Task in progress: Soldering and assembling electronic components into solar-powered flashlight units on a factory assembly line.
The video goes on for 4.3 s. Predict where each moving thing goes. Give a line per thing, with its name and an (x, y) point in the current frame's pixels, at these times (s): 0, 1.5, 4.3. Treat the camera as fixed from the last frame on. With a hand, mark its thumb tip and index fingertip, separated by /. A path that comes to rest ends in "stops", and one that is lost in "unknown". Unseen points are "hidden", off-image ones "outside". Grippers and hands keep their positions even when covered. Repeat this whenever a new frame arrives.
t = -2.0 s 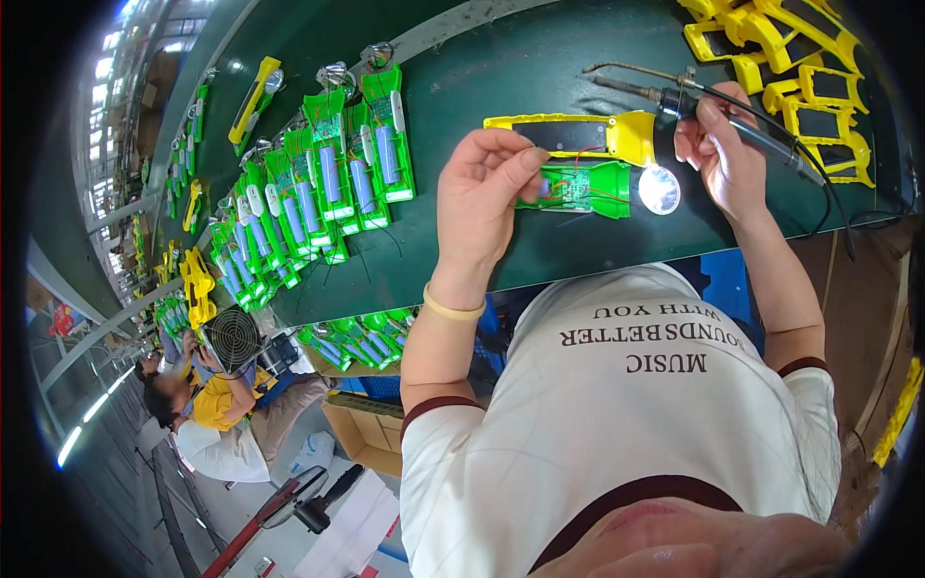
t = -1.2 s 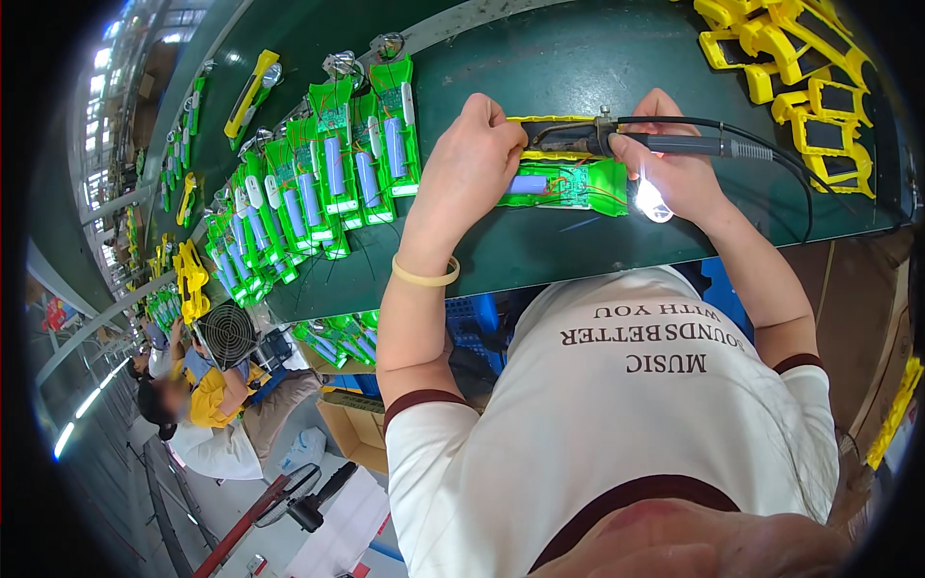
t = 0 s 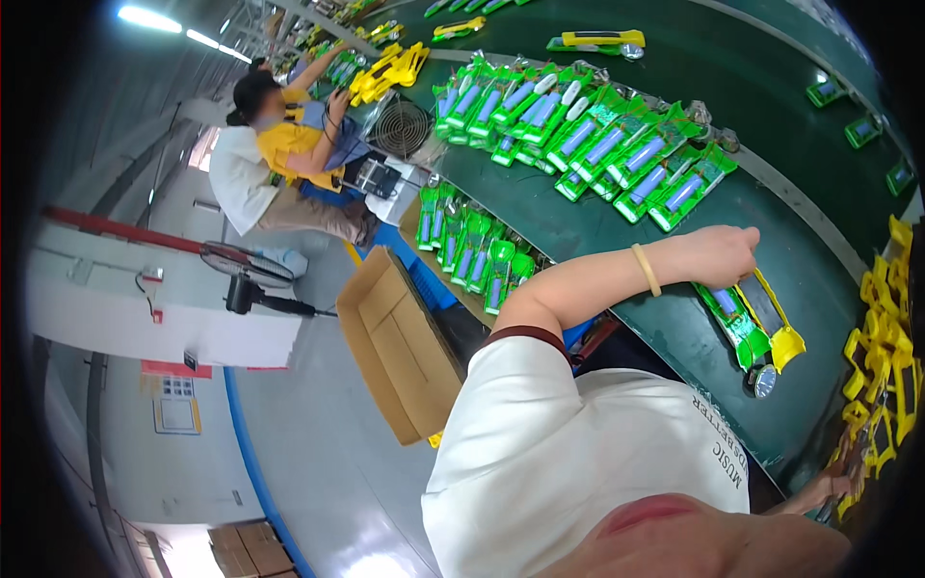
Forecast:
soldering iron: hidden (839, 407) (854, 354)
yellow solar panel cover: (766, 311) (755, 322) (692, 54)
green flashlight body with battery: (733, 321) (732, 334) (686, 71)
yellow solar panel cover: hidden (811, 334) (811, 303)
left hand: (737, 278)/(736, 276) (717, 322)/(749, 301) (858, 160)/(859, 144)
right hand: (858, 448)/(866, 425) (842, 431)/(849, 402) (861, 396)/(859, 367)

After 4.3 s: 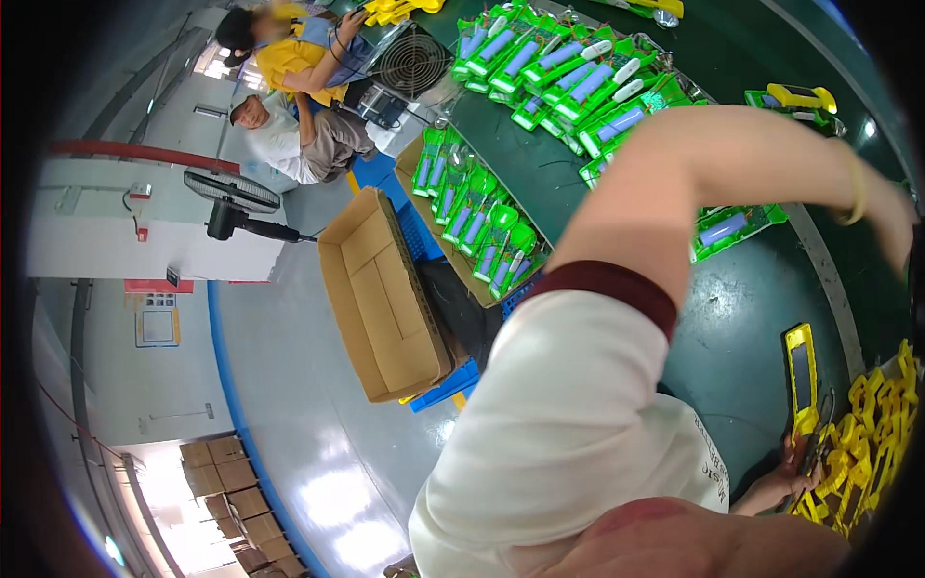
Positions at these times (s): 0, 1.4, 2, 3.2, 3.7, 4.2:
yellow solar panel cover: (801, 376) (776, 369) (777, 367) (758, 370) stops
green flashlight body with battery: hidden (748, 401) (748, 396) (728, 395) stops
left hand: (899, 282)/(906, 265) (730, 387)/(762, 371) (730, 383)/(759, 366) (464, 536)/(522, 496) (475, 571)/(513, 538) (497, 550)/(522, 519)
right hand: (810, 485)/(820, 453) (818, 451)/(828, 418) stops

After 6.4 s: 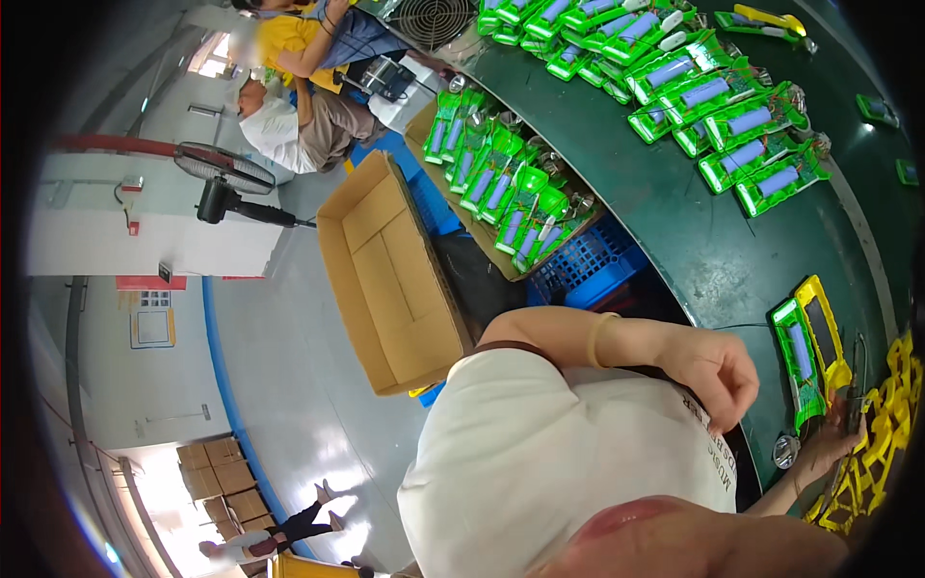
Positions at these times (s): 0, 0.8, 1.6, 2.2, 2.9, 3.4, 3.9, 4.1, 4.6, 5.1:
yellow solar panel cover: (824, 332) (824, 332) (824, 332) (824, 332) (824, 332) (824, 332) (824, 332) (824, 332) (824, 332) (832, 350)
left hand: (722, 428)/(720, 431) (749, 351)/(771, 311) (752, 344)/(775, 281) (758, 347)/(787, 293) (758, 348)/(782, 301) unknown

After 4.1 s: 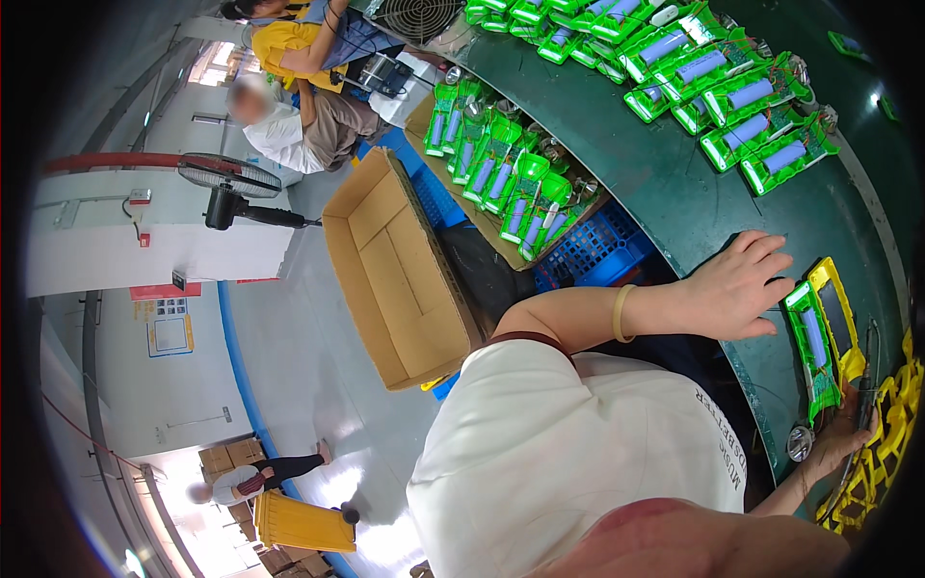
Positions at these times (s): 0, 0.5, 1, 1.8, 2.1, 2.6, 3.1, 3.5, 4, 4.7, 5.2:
soldering iron: (864, 402) (865, 400) (867, 402) (869, 440) (856, 435) (829, 430) (818, 435) (819, 430) (827, 429) (824, 435) (818, 430)
green flashlight body with battery: (814, 348) (814, 348) (819, 355) (820, 334) (803, 313) stops
right hand: (866, 440)/(871, 400) (865, 441)/(871, 401) (867, 439)/(872, 402) (866, 458)/(858, 449) (857, 457)/(863, 437) (834, 428)/(837, 431) (821, 421)/(825, 430) (825, 417)/(828, 425) (832, 426)/(832, 429) (832, 428)/(831, 434) (824, 418)/(826, 427)

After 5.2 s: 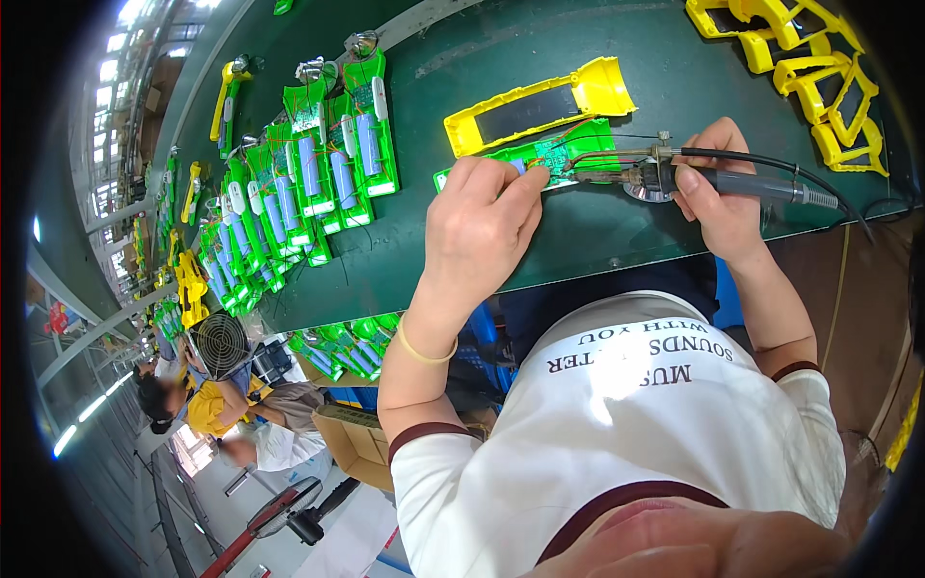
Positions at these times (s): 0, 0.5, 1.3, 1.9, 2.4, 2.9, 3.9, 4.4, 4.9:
soldering iron: (694, 179) (736, 146) (750, 116) (710, 133) (730, 113) (713, 136) (723, 61) (703, 94) (702, 98)
yellow solar panel cover: (539, 111) (539, 111) (544, 102) (562, 129) (558, 131) (560, 132) (574, 116) (583, 144) (582, 146)
green flashlight body with battery: (535, 162) (536, 161) (550, 201) stops
left hand: (528, 192)/(543, 177) (532, 194)/(542, 177) (566, 123)/(564, 111) (571, 141)/(571, 133) (571, 139)/(568, 132) (569, 140)/(570, 132) (618, 147)/(609, 145) (590, 156)/(594, 150) (590, 162)/(594, 154)
right hand: (678, 169)/(699, 161) (758, 137)/(748, 133) (767, 105)/(756, 103) (695, 127)/(714, 121) (738, 98)/(739, 103) (697, 127)/(712, 121) (730, 61)/(703, 53) (701, 81)/(692, 80) (696, 86)/(686, 81)

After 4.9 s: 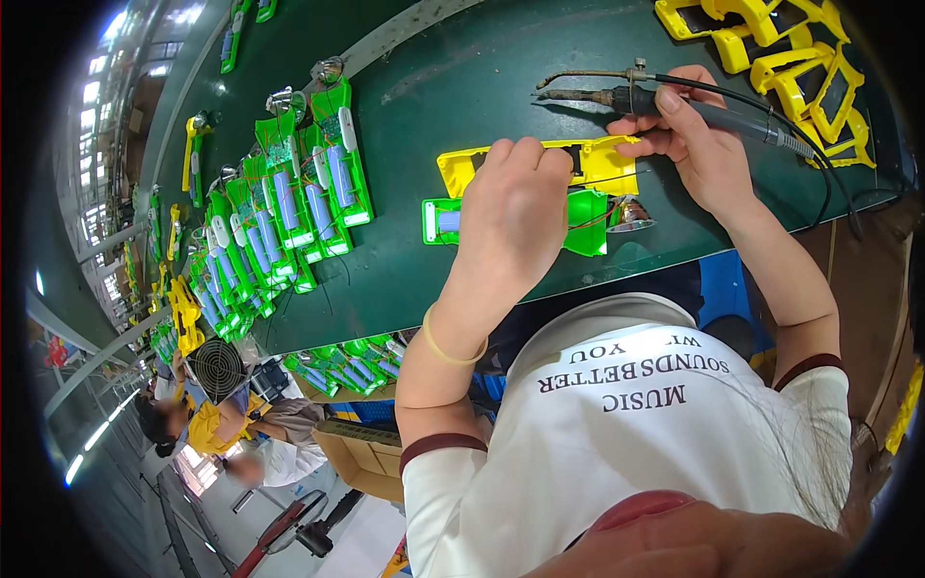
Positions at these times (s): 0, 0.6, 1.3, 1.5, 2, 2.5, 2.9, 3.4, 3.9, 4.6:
soldering iron: (672, 107) (674, 107) (612, 159) (607, 158) (600, 158) (691, 166) (886, 220) hidden (908, 229) (753, 138)
yellow solar panel cover: (549, 165) (554, 164) (518, 163) (517, 163) (518, 165) (532, 163) (526, 163) (523, 165) (536, 159) (531, 194)
yellow solar panel cover: hidden hidden hidden hidden hidden hidden (848, 105) (829, 94) (810, 137) (621, 61)
left hand: (559, 181)/(561, 172) (522, 201)/(508, 168) (466, 184)/(466, 173) (460, 184)/(467, 174) (462, 187)/(466, 178) (456, 184)/(458, 178) (449, 191)/(455, 181) (450, 188)/(456, 179) (456, 182)/(461, 173) (487, 262)/(484, 206)
right hand: (665, 96)/(655, 89) (669, 93)/(657, 85) (580, 167)/(603, 146) (576, 169)/(599, 148) (567, 172)/(587, 151) (686, 159)/(684, 136) (890, 264)/(896, 211) unknown

